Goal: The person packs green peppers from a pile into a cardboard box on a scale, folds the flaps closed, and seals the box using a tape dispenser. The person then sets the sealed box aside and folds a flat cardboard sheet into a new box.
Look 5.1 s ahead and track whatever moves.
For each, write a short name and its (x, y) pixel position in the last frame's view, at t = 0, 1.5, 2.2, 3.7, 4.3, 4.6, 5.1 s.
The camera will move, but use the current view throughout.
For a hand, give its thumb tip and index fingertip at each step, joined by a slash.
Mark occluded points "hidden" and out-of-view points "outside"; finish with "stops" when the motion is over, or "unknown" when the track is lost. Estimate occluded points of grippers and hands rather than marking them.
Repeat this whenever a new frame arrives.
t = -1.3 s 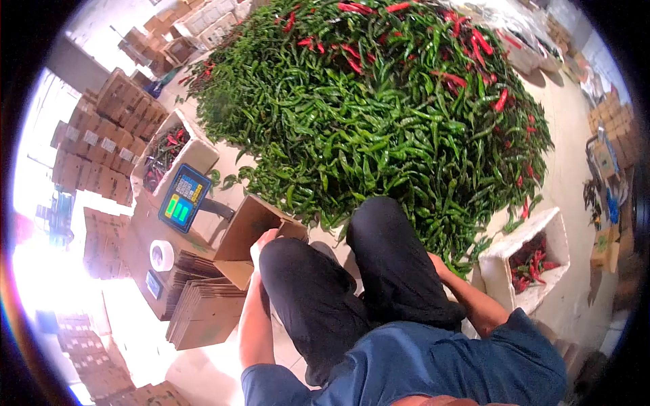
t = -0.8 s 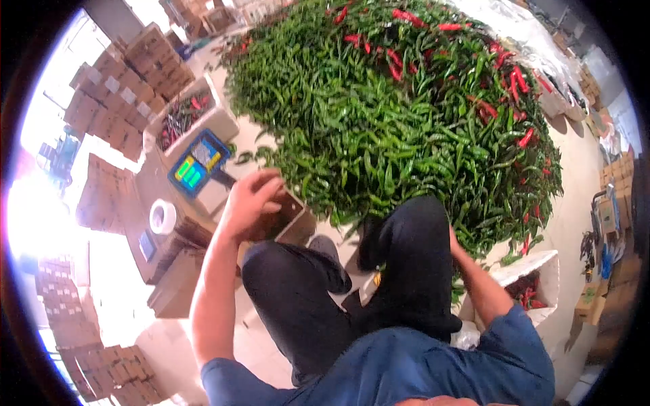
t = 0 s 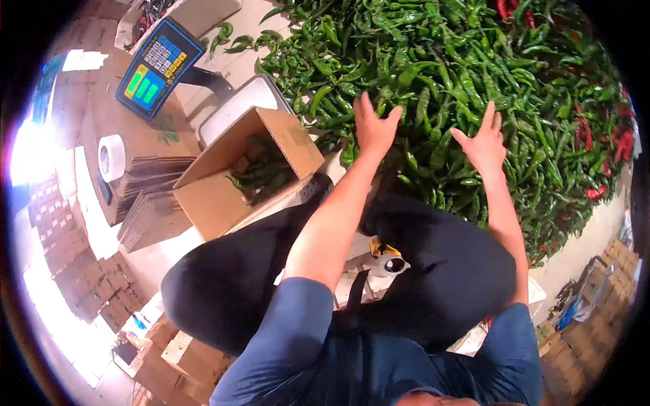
bunch of green peppers: hidden (440, 107) (519, 88) (254, 174) stops
left hand: (399, 109)/(362, 92) (439, 119)/(426, 99) (529, 249)/(563, 137) (180, 218)/(174, 194) (262, 304)/(251, 295) (331, 218)/(333, 188) (370, 86)/(337, 90)
right hand: (456, 131)/(493, 102) (435, 123)/(457, 100) (529, 189)/(616, 134) (241, 198)/(237, 179) (456, 136)/(465, 107) (444, 111)/(472, 70) (383, 58)/(421, 32)

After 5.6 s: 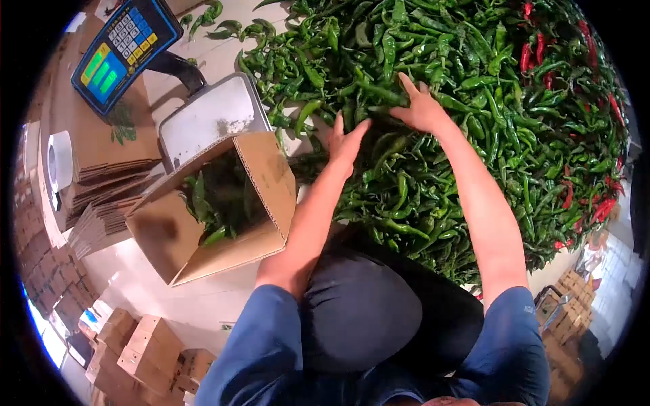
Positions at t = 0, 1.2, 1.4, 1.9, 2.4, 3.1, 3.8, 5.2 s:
bunch of green peppers: (372, 107) (240, 185) (229, 191) (212, 211) stops
bunch of green peppers: hidden hidden hidden hidden hidden hidden (315, 168) (374, 146)
left hand: (368, 122)/(340, 113) (241, 339)/(92, 307) (206, 268)/(179, 245) (210, 310)/(199, 304) (258, 232)/(256, 223) (268, 247)/(262, 234) (319, 186)/(297, 164) (374, 235)/(333, 139)
right hand: (395, 112)/(403, 73) (261, 317)/(131, 331) (222, 251)/(161, 240) (207, 235)/(165, 213) (384, 184)/(392, 134) (351, 192)/(344, 161) (329, 184)/(319, 153) (386, 210)/(379, 137)

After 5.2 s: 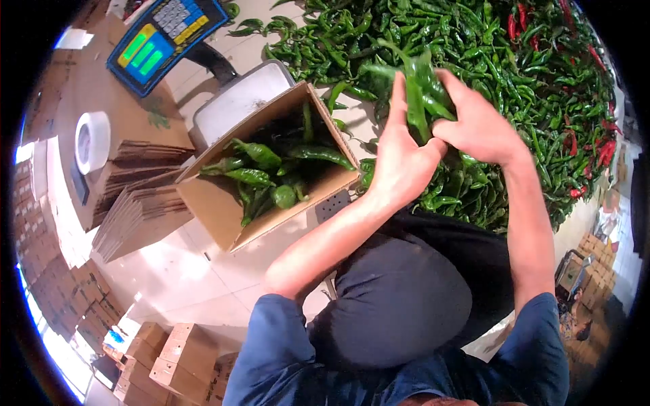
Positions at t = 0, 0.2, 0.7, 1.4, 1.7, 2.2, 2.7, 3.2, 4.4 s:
bunch of green peppers: (416, 93) (307, 117) (242, 171) (278, 163) stops
left hand: (439, 144)/(392, 82) (361, 216)/(255, 110) (238, 205)/(223, 185) (273, 181)/(257, 144) (264, 176)/(249, 149) (255, 170)/(245, 143) (252, 167)/(242, 142) (250, 166)/(241, 146) (313, 182)/(306, 169)
right hand: (443, 127)/(424, 79) (369, 187)/(310, 80) (277, 166)/(245, 158) (418, 118)/(416, 118) (418, 124)/(417, 121) (424, 126)/(428, 123) (403, 154)/(403, 149) (398, 165)/(397, 165) (493, 313)/(492, 312)

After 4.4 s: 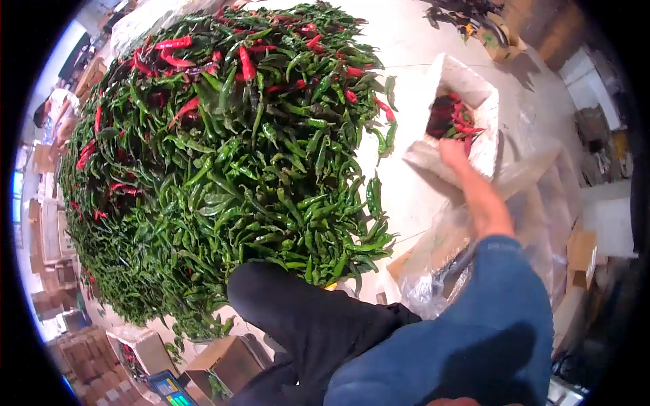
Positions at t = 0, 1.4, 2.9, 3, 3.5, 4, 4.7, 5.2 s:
red pepper: hidden hidden hidden hidden hidden (186, 273) (187, 276) (158, 277)
sprig of green leaves: hidden hidden (173, 277) (173, 277) (173, 277) (175, 278) (164, 280) (149, 298)
left hand: (212, 386)/(209, 385) (209, 389)/(210, 388) (214, 405)/(209, 390) outside/(205, 391) outside/(214, 395) outside/(215, 391) outside/(209, 395) (220, 397)/(204, 381)
right hand: (445, 150)/(446, 150) (434, 148)/(438, 140) (191, 272)/(193, 269) (190, 271)/(192, 268) (195, 276)/(194, 274) (186, 270)/(176, 267) (171, 269)/(176, 269) (150, 275)/(153, 285)

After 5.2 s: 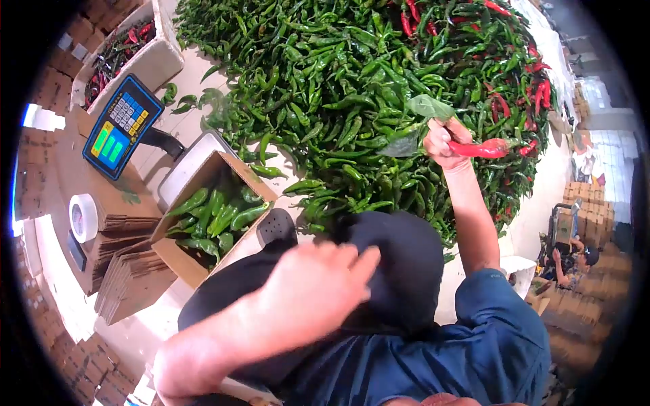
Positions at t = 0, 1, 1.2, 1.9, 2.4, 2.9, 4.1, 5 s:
red pepper: (475, 149) (459, 251) (464, 257) (512, 256) (533, 301) (511, 259) (272, 236) (305, 166)
long green pepper: hidden hidden hidden hidden (271, 199) (287, 205) (181, 239) (277, 179)
sprig of green leaves: (427, 114) (466, 199) (470, 234) (520, 242) (551, 302) hidden hidden hidden
left hand: (357, 296)/(366, 257) (447, 210)/(451, 202) (454, 228)/(460, 221) (462, 244)/(442, 242) (297, 152)/(293, 161) (298, 149)/(302, 136) (140, 221)/(159, 209) (265, 208)/(272, 176)
right hand: (450, 118)/(441, 121) (463, 199)/(454, 191) (467, 226)/(460, 220) (522, 244)/(519, 244) (544, 300)/(540, 307) (531, 249)/(526, 244) (218, 200)/(236, 194) (267, 89)/(261, 120)

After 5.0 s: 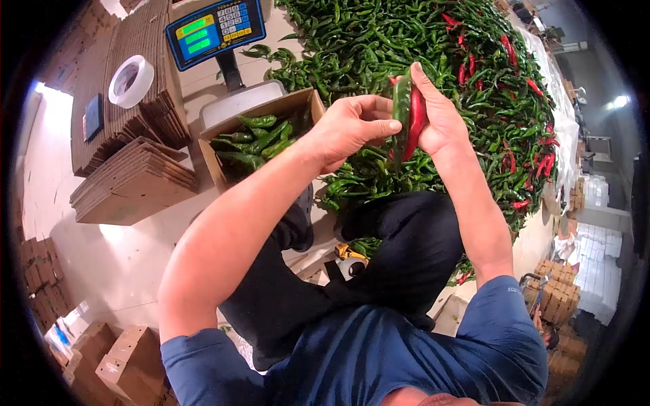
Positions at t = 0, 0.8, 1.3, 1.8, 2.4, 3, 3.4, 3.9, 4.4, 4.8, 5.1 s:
open cardboard box: (259, 140) (259, 140) (259, 140) (259, 140) (261, 132) (255, 140) (252, 140) (250, 135) (251, 130) stops
red pepper: (416, 120) (411, 109) (387, 126) hidden hidden hidden hidden hidden hidden hidden hidden
long green pepper: (401, 117) (282, 123) hidden hidden hidden hidden hidden hidden hidden hidden hidden
left hand: (400, 125)/(400, 112) (275, 118)/(266, 105) (284, 75)/(275, 63) unknown
right hand: (422, 65)/(400, 79) (403, 86)/(397, 76) (390, 116)/(393, 118) unknown

